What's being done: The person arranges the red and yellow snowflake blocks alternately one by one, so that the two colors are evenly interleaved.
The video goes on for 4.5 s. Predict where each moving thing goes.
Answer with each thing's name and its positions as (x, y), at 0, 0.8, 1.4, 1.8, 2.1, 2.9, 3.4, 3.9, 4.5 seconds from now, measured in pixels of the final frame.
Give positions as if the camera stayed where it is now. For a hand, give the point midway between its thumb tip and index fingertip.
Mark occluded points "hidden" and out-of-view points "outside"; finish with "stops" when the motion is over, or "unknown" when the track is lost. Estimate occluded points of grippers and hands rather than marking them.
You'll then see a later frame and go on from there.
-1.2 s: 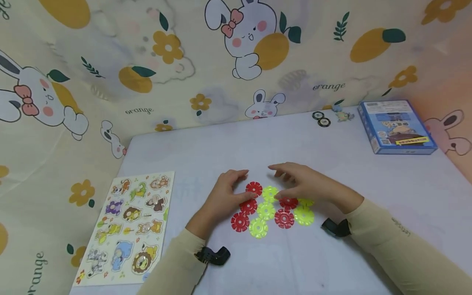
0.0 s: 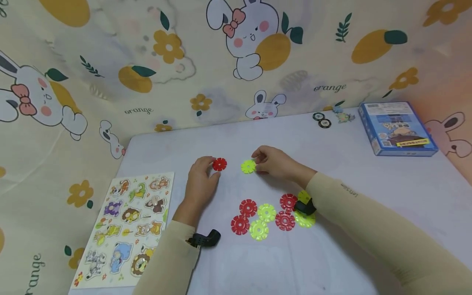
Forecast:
yellow snowflake block: (249, 167) (235, 163) stops
red snowflake block: (288, 202) (288, 202) (288, 202) (288, 202) (288, 202) (284, 198) (263, 169) (258, 168) (246, 160)
left hand: (223, 166) (229, 174) (230, 173) (241, 177) (240, 177) unknown
right hand: (258, 163) (242, 178) (239, 174) (254, 169) (283, 180) (288, 198) (272, 166) (266, 178) (251, 175)

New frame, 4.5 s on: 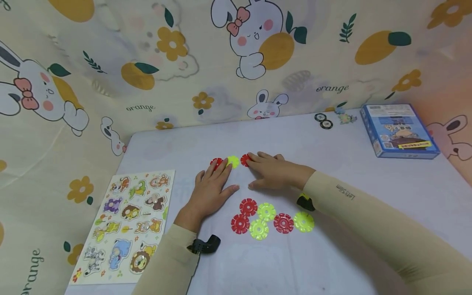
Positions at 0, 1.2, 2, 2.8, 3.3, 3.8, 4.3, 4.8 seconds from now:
yellow snowflake block: (309, 200) (309, 200) (310, 200) (268, 159) (264, 157) stops
right hand: (252, 174) (292, 166) (312, 201) (277, 157) (269, 171) (264, 171) (263, 168) (282, 182)

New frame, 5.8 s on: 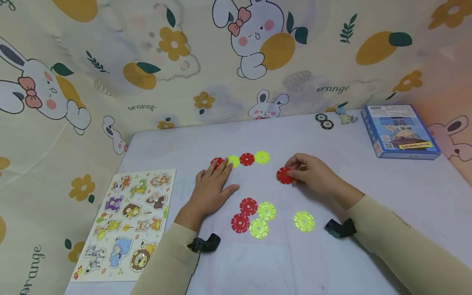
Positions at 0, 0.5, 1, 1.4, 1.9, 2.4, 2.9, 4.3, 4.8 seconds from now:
red snowflake block: (285, 175) (282, 158) (279, 156) stops
yellow snowflake block: (304, 221) (304, 221) (304, 221) (304, 221) (304, 221) (305, 222) (300, 205) (292, 152) (292, 151)

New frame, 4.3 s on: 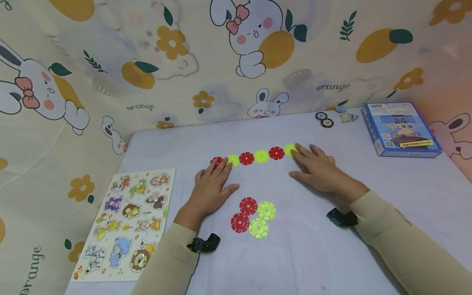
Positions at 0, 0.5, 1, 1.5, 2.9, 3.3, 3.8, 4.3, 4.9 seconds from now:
red snowflake block: (249, 206) (249, 206) (248, 205) (258, 188) (310, 144) (308, 145) stops
right hand: (295, 163) (278, 168) (251, 206) (262, 185) (311, 157) (308, 160) (307, 162) (294, 158) (269, 210)

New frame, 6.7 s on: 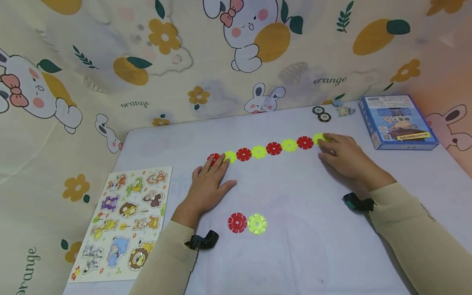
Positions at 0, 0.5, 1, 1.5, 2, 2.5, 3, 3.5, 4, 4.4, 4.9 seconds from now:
red snowflake block: (237, 222) (237, 222) (237, 222) (237, 222) (239, 224) (272, 179) (335, 142) (339, 137) stops
right hand: (322, 148) (321, 148) (286, 161) (245, 221) (242, 226) (276, 178) (344, 137) (345, 137) (335, 145) (333, 140) (287, 170)

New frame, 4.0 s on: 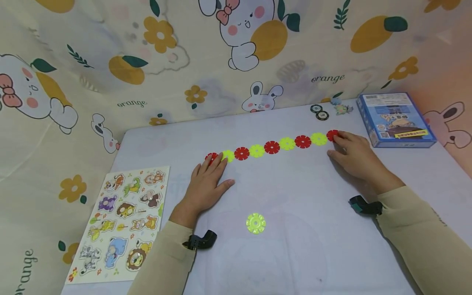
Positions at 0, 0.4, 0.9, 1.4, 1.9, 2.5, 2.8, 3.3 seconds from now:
yellow snowflake block: (255, 223) (255, 223) (255, 223) (256, 223) (272, 193) (349, 133) (354, 131) (353, 131)
right hand: (333, 144) (331, 138) (284, 169) (261, 222) (280, 186) (356, 133) (357, 131) (346, 140)

